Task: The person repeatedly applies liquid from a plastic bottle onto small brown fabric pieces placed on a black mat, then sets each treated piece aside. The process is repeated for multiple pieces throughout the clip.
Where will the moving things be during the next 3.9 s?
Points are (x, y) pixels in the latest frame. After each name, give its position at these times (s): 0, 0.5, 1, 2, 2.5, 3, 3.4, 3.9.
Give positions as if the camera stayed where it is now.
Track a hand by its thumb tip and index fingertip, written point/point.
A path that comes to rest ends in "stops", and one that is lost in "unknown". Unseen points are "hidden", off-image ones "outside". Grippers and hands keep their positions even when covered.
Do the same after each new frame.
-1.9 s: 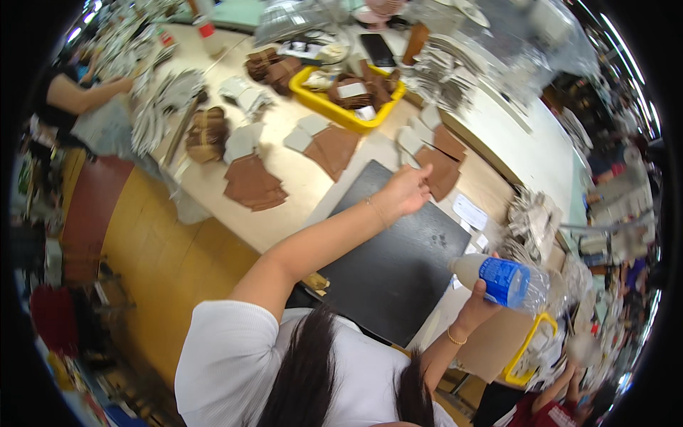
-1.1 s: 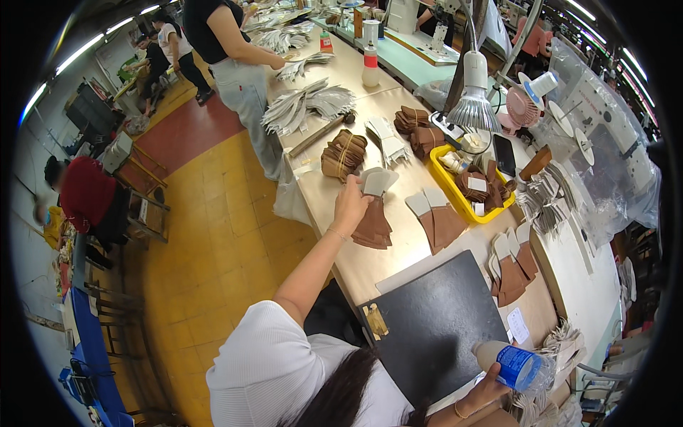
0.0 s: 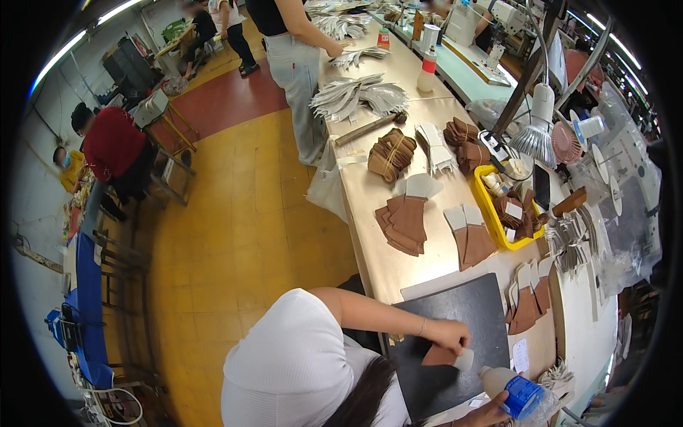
plastic bottle with blue label: (519, 395) (518, 392) (498, 387) (500, 394) (485, 373) (476, 365) (485, 361) (515, 375)
left hand: (458, 354)/(464, 346) (448, 359)/(462, 351) (441, 350)/(451, 341) (450, 343)/(460, 331) (452, 347)/(460, 337) (450, 347)/(457, 338) (451, 348)/(459, 334) (449, 347)/(453, 338)
right hand: (506, 382)/(524, 379) (505, 381)/(523, 377) (481, 379)/(500, 375) (482, 380)/(503, 380) (464, 360)/(491, 359) (463, 354)/(491, 352) (467, 350)/(492, 348) (497, 360)/(510, 364)

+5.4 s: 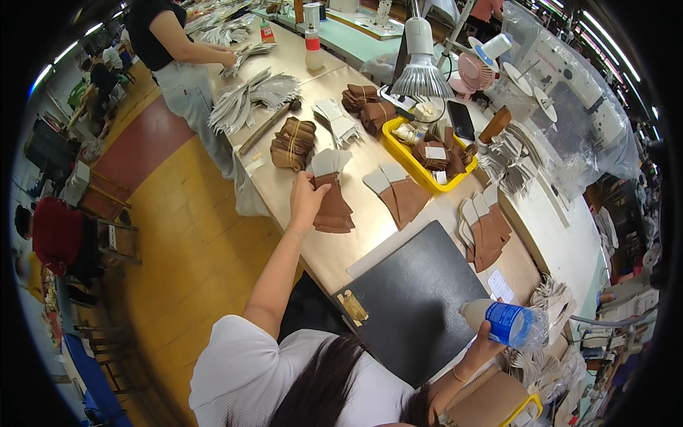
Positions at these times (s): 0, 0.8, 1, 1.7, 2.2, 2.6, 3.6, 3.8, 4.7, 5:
plastic bottle with blue label: (506, 323) (501, 325) (503, 326) (469, 329) (451, 324) (459, 319) (501, 327) (461, 310) (513, 342) (504, 321)
brown fabric piece with grey tip: (329, 190) (333, 186) (365, 211) (419, 313) (411, 317) (411, 316) (424, 311) (412, 317) (476, 230) (476, 230)
left hand: (329, 186)/(313, 178) (331, 178)/(334, 174) (367, 198)/(369, 194) (421, 309)/(422, 299) (421, 309)/(420, 299) (420, 310)/(419, 299) (426, 304)/(426, 303) (423, 305)/(421, 303) (447, 244)/(450, 244) (330, 180)/(319, 173)
right hand: (486, 320)/(508, 307) (482, 322)/(501, 308) (483, 323)/(501, 309) (438, 325)/(469, 311) (431, 319)/(461, 304) (437, 313)/(466, 303) (471, 315)/(495, 309) (436, 308)/(465, 295) (493, 334)/(514, 330) (483, 318)/(507, 309)

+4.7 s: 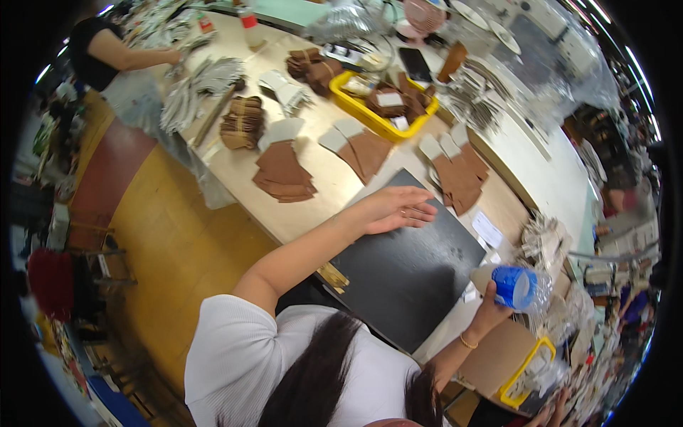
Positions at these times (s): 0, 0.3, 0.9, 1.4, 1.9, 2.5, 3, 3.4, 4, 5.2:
plastic bottle with blue label: (511, 286) (496, 265) (496, 271) (487, 270) (492, 277) (443, 279) (432, 289) (440, 279) (457, 259) (500, 288)
brown fabric piece with grey tip: hidden (287, 159) (292, 160) (286, 150) (395, 241) (386, 282) (389, 280) (387, 282) (395, 276) (402, 277)
left hand: (417, 192)/(422, 191) (284, 150)/(272, 146) (283, 150)/(275, 140) (276, 144)/(275, 138) (394, 230)/(392, 222) (400, 270)/(397, 261) (399, 270)/(395, 262) (399, 271)/(395, 263) (399, 267)/(394, 255) (407, 264)/(411, 265)
right hand: (488, 280)/(509, 273) (472, 265)/(498, 252) (470, 269)/(493, 256) (461, 270)/(491, 254) (471, 274)/(492, 258) (406, 284)/(433, 264) (413, 281)/(442, 263) (414, 277)/(441, 260) (428, 258)/(447, 249) (469, 277)/(495, 272)

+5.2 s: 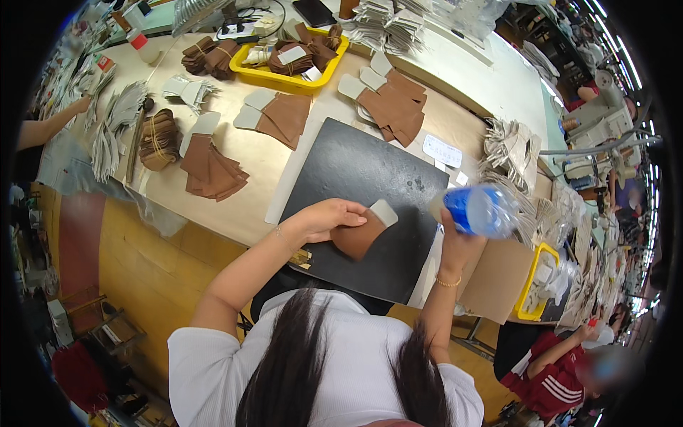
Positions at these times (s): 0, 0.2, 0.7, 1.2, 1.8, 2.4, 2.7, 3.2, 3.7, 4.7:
plastic bottle with blue label: (475, 210) (483, 220) (483, 218) (459, 206) (463, 208) (423, 209) (439, 197) (460, 199) (487, 221) (463, 204)
brown fabric piece with grey tip: (362, 232) (396, 175) (370, 106) (370, 106) (370, 106) (370, 106) (370, 106) (370, 106) hidden hidden
brown fabric piece with grey tip: hidden hidden (200, 156) (203, 150) (350, 229) (349, 230) (351, 230) (350, 233) (396, 118) (385, 122)
left hand: (366, 215)/(371, 214) (387, 169)/(392, 158) (364, 123)/(365, 119) (204, 144)/(193, 137) (353, 216)/(352, 210) (355, 215)/(349, 211) (355, 216)/(350, 211) (356, 219)/(358, 211) (390, 132)/(380, 112) (209, 159)/(200, 159)
right hand: (437, 209)/(464, 195) (448, 214)/(481, 200) (456, 216)/(478, 201) (424, 213)/(456, 185) (420, 213)/(455, 187) (384, 212)/(405, 193) (395, 208)/(419, 186) (419, 197)/(452, 179) (463, 215)/(484, 201) (430, 210)/(462, 184)

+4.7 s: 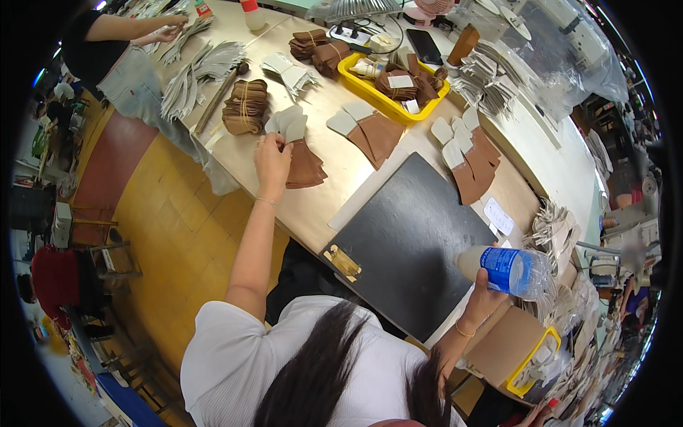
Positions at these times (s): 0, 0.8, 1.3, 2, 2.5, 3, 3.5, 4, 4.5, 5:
plastic bottle with blue label: (506, 270) (492, 273) (494, 269) (484, 257) (507, 270) (517, 299) (513, 293) (500, 267) (498, 271) (497, 272)
brown fabric piece with grey tip: (296, 153) (414, 263) (412, 264) (412, 263) (412, 263) (491, 180) (478, 177) (465, 174) stops
left hand: (291, 145)/(282, 141) (418, 251)/(419, 238) (415, 255)/(415, 245) (416, 255)/(416, 244) (413, 252)/(415, 245) (482, 183)/(488, 163) (485, 210)/(500, 178) outside outside (310, 414)/outside
right hand: (479, 266)/(510, 252) (462, 268)/(493, 254) (456, 267)/(481, 255) (450, 256)/(472, 247) (477, 255)/(500, 253) (504, 289)/(520, 284) (496, 285)/(513, 280) (477, 266)/(499, 248) (473, 272)/(498, 253) (474, 274)/(497, 255)

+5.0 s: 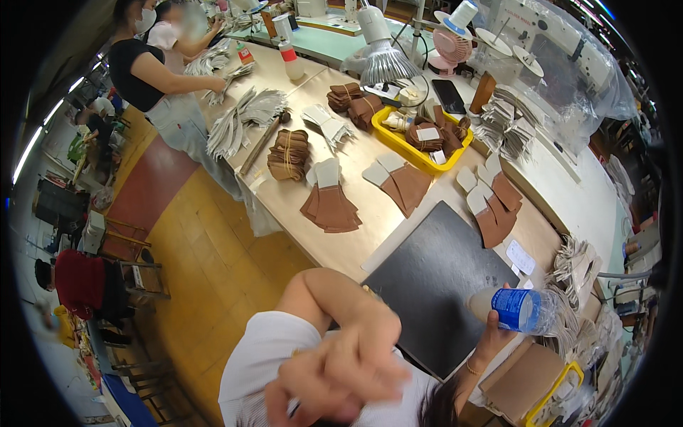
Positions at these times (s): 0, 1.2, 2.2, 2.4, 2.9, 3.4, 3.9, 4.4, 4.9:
plastic bottle with blue label: (515, 310) (507, 309) (508, 316) (508, 317) (513, 323) (511, 319) (512, 317) (532, 321) (533, 304)
brown fabric piece with grey tip: (331, 193) (334, 192) (325, 191) (331, 186) (441, 291) (440, 289) (440, 290) (442, 289) (442, 284)
left hand: (335, 408)/(298, 418) (327, 191)/(322, 189) (321, 192)/(322, 180) (330, 188)/(332, 174) (440, 287)/(447, 274) (443, 285)/(444, 273) (444, 284)/(445, 272) (446, 282)/(447, 271) (449, 272)/(449, 263)
right hand: (494, 311)/(517, 293) (483, 309)/(511, 291) (487, 318)/(515, 300) (487, 317)/(515, 301) (493, 322)/(519, 306) (491, 320)/(517, 302) (489, 320)/(518, 301) (519, 339)/(530, 308) (525, 320)/(534, 293)

